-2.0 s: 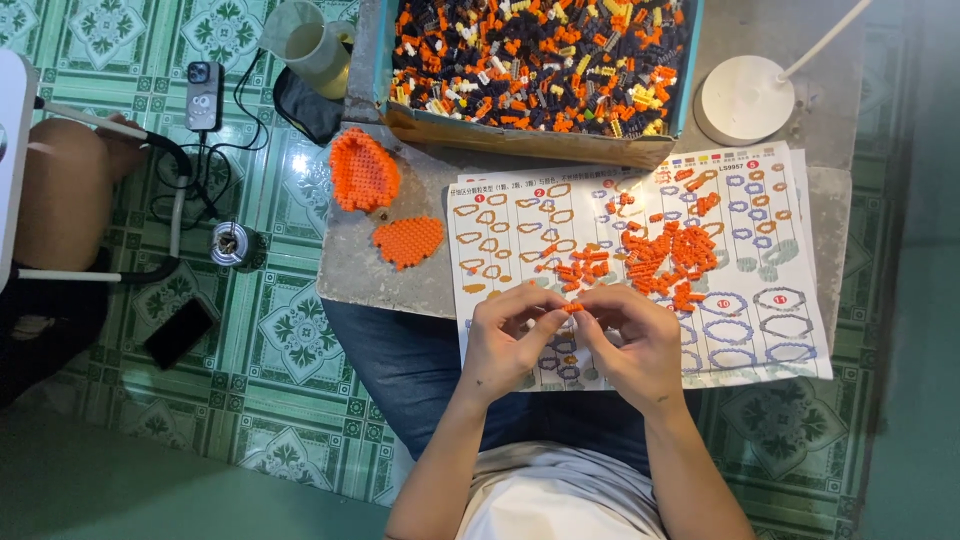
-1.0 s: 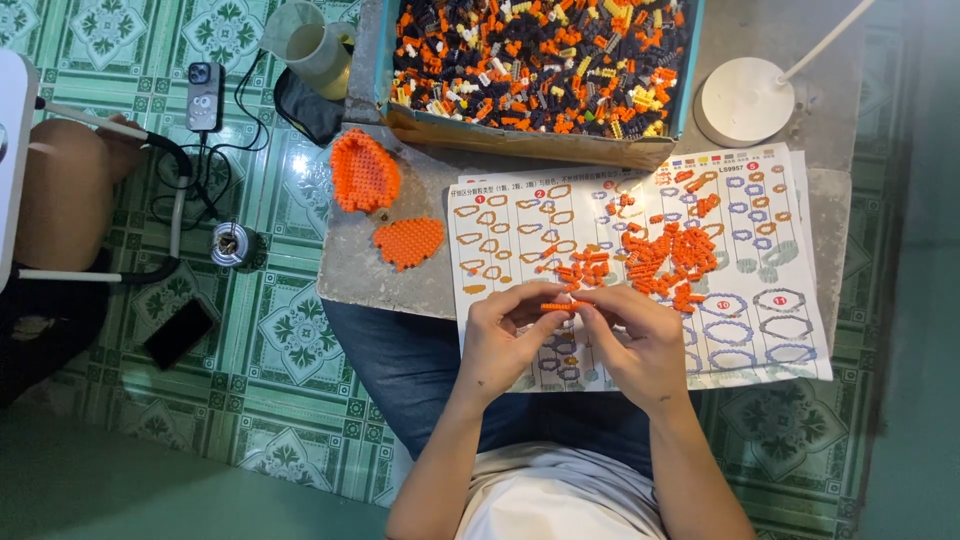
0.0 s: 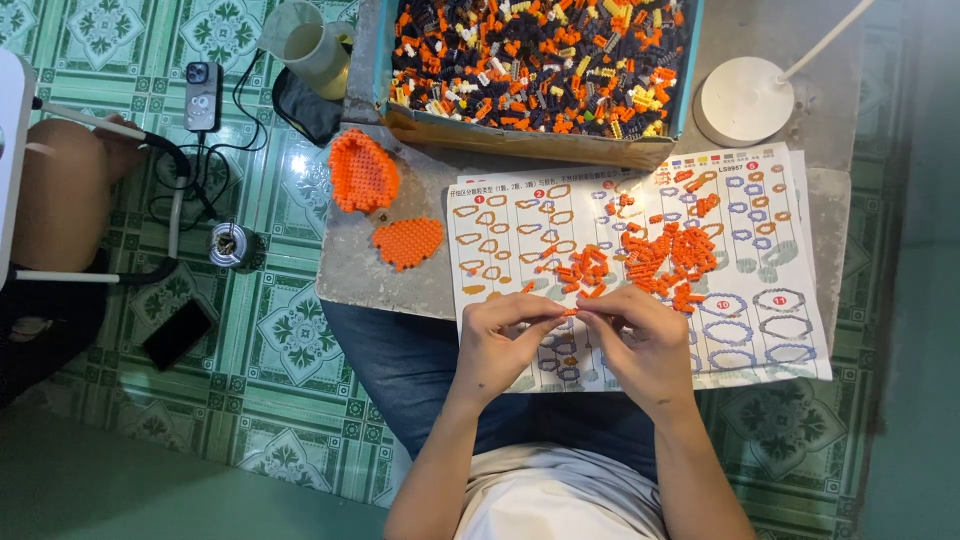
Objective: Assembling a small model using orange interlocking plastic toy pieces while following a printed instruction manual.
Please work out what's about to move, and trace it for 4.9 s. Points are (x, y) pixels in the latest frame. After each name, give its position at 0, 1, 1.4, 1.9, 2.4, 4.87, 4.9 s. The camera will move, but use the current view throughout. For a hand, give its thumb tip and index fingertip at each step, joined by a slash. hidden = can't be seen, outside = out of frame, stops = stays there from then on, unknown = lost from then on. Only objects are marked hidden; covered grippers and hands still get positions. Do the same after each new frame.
flat orange brick plate: (406, 241) (406, 241) (406, 241) (406, 241) (406, 241) (431, 269) (431, 269)
pile of loose orange bricks: (660, 258) (660, 258) (681, 255) stops
left hand: (560, 322)/(565, 314) (498, 295)/(504, 280) (500, 295)/(495, 258) (464, 295)/(463, 285) (466, 301)/(463, 294) (427, 294)/(406, 275) (426, 294)/(405, 275)
right hand: (582, 316)/(576, 305) (501, 349)/(503, 280) (563, 326)/(591, 249) (476, 364)/(487, 278) (514, 341)/(542, 265) unknown

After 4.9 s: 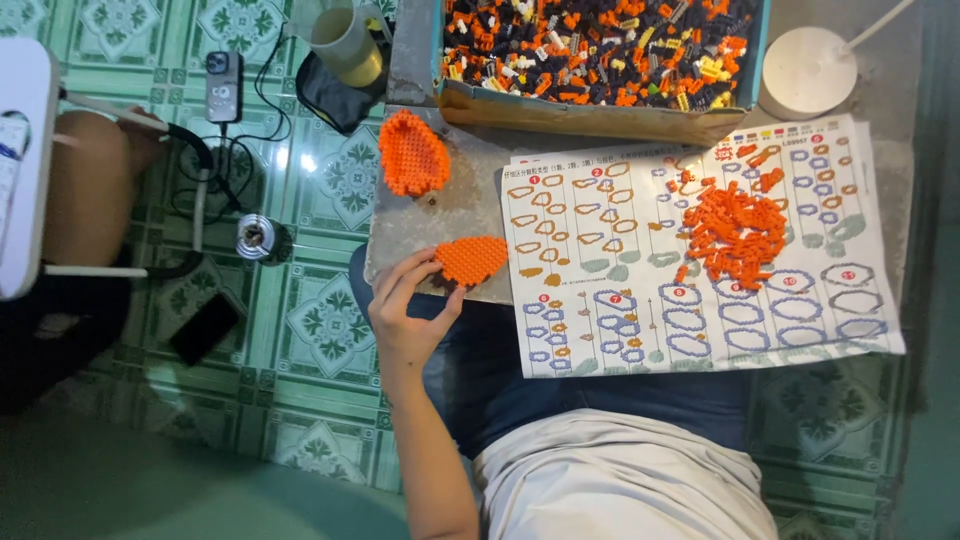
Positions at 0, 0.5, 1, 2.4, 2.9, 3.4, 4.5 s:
flat orange brick plate: (471, 260) (470, 259) (468, 262) (511, 304) (514, 301) (516, 302) (470, 251)
left hand: (463, 286)/(442, 266) (465, 288)/(441, 264) (473, 295)/(430, 247) (510, 330)/(476, 303) (512, 327)/(481, 303) (514, 331)/(480, 305) (512, 284)/(481, 239)

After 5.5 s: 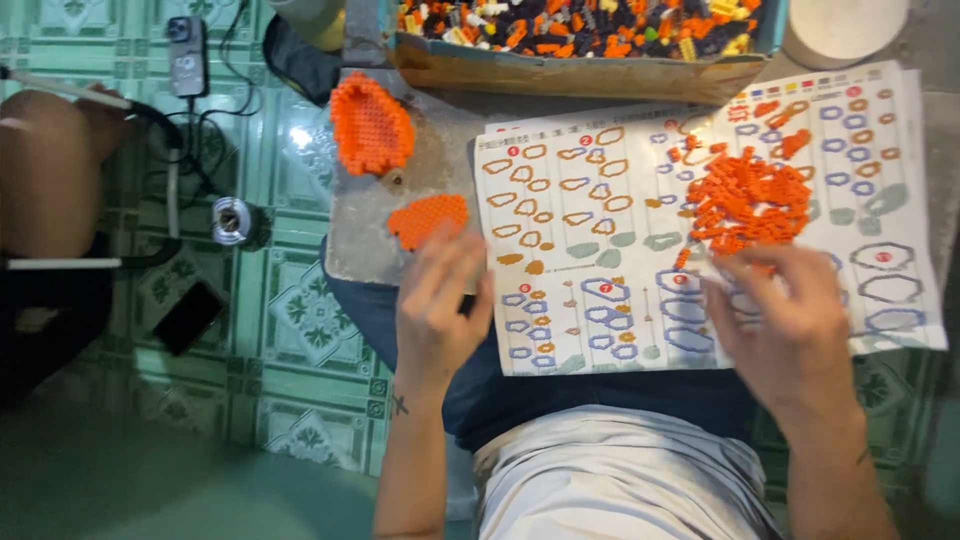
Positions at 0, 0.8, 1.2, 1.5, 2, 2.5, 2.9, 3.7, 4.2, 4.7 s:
small orange brick assembly: hidden hidden hidden hidden (583, 350) (577, 360) (571, 366) stops
left hand: (481, 273)/(481, 242) (652, 290)/(667, 248) (658, 273)/(659, 275) (622, 336)/(630, 314) (568, 368)/(571, 348) (571, 377)/(568, 355) (576, 386)/(566, 358) (573, 383)/(559, 359) stops
right hand: (716, 289)/(719, 259) (708, 248)/(715, 227) (734, 244)/(733, 226) (687, 299)/(682, 270) (597, 363)/(599, 356) (587, 372)/(592, 361) (588, 378)/(591, 367) (590, 378)/(587, 365) stops

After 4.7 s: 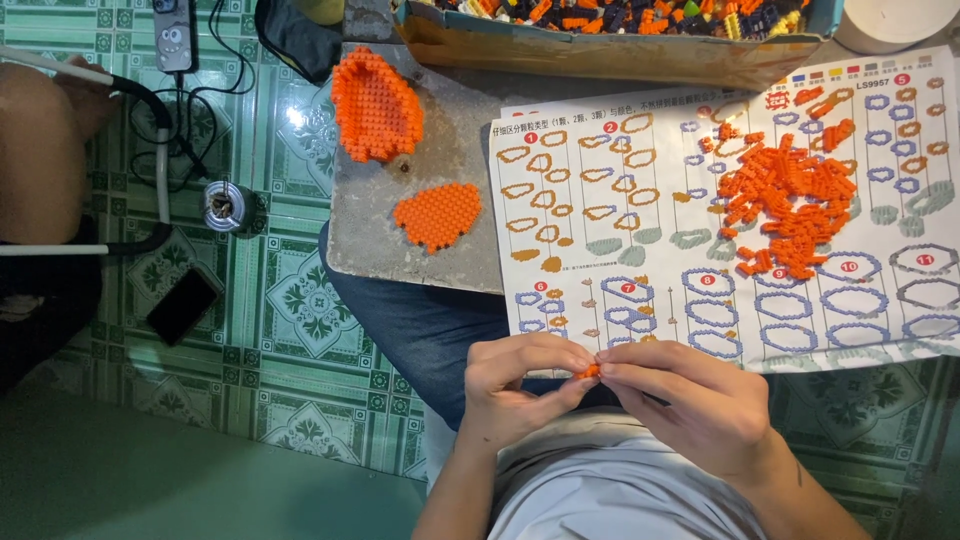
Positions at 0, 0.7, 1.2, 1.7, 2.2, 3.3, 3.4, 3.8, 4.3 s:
small orange brick assembly: (590, 370) (603, 361) (594, 359) (571, 345) (561, 344) (583, 369) stops
left hand: (593, 390)/(580, 368) (596, 382)/(600, 358) (594, 377)/(592, 354) (572, 360)/(568, 341) (565, 360)/(563, 336) (589, 389)/(577, 360) (588, 388)/(576, 362) (588, 393)/(578, 365) (587, 384)/(576, 362)
right hand: (610, 386)/(609, 372) (645, 370)/(645, 356) (654, 346)/(654, 331) (757, 260)/(758, 232) (710, 151)/(718, 132) (614, 388)/(616, 375) (609, 387)/(616, 375) (607, 390)/(611, 378) (603, 389)/(605, 374)

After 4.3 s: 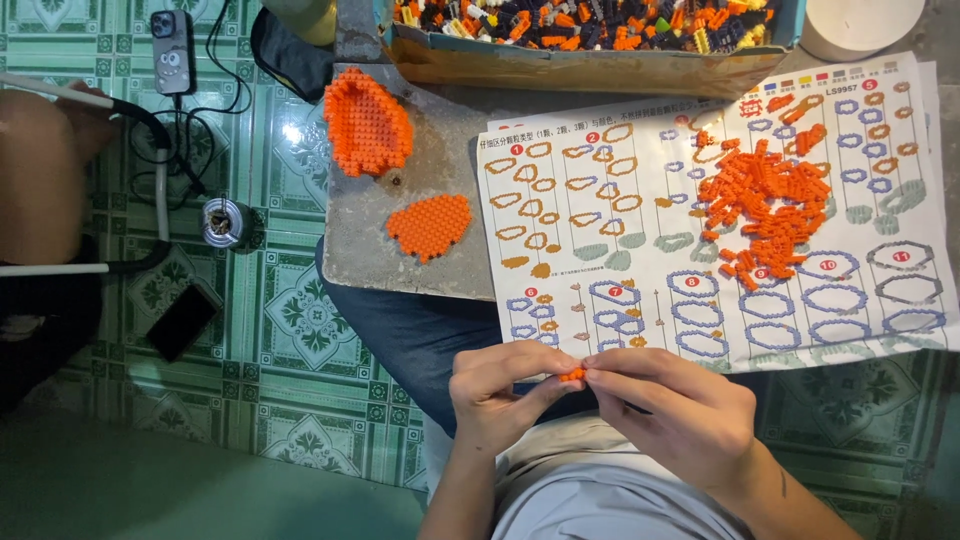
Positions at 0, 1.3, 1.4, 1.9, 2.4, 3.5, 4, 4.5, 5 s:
small orange brick assembly: (573, 374) (579, 380) (578, 379) (578, 372) (584, 375) (575, 368) (557, 350) (539, 343) (546, 343)
tiny orange brick: hidden hidden hidden hidden hidden hidden hidden (700, 146) (618, 313)
left hand: (579, 389)/(568, 367) (582, 399)/(568, 367) (584, 399)/(568, 367) (584, 390)/(572, 362) (587, 392)/(576, 365) (580, 387)/(570, 360) (563, 364)/(558, 343) (545, 356)/(537, 334) (551, 360)/(540, 334)
right hand: (594, 394)/(596, 379) (605, 396)/(606, 382) (604, 395)/(604, 383) (607, 394)/(601, 375) (610, 394)/(611, 380) (604, 393)/(596, 372) (716, 189)/(714, 157) (707, 157)/(703, 136) (633, 334)/(626, 308)

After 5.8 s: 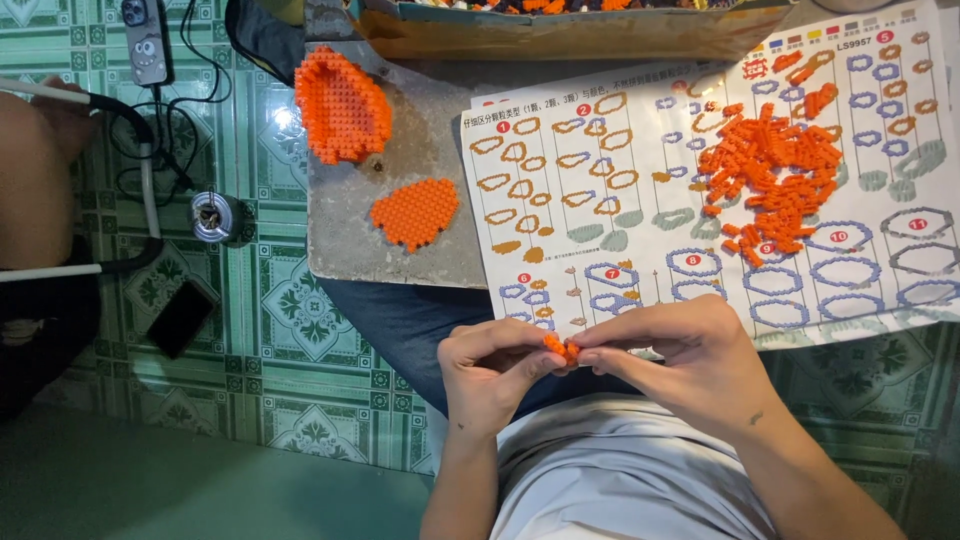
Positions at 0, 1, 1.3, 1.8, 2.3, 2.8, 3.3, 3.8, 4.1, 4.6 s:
left hand: (561, 367)/(549, 344) (563, 358)/(550, 339) (564, 358)/(551, 339) (563, 359)/(551, 338) (564, 359)/(551, 338) (561, 357)/(548, 337) (558, 355)/(545, 336) (551, 345)/(536, 323) (555, 352)/(545, 331) (553, 345)/(542, 329)
right hand: (596, 365)/(583, 345) (589, 360)/(580, 340) (589, 360)/(577, 338) (590, 361)/(576, 338) (587, 359)/(577, 338) (585, 360)/(575, 338) (585, 365)/(572, 344) (578, 360)/(577, 334) (586, 344)/(578, 340) (576, 355)/(577, 340)

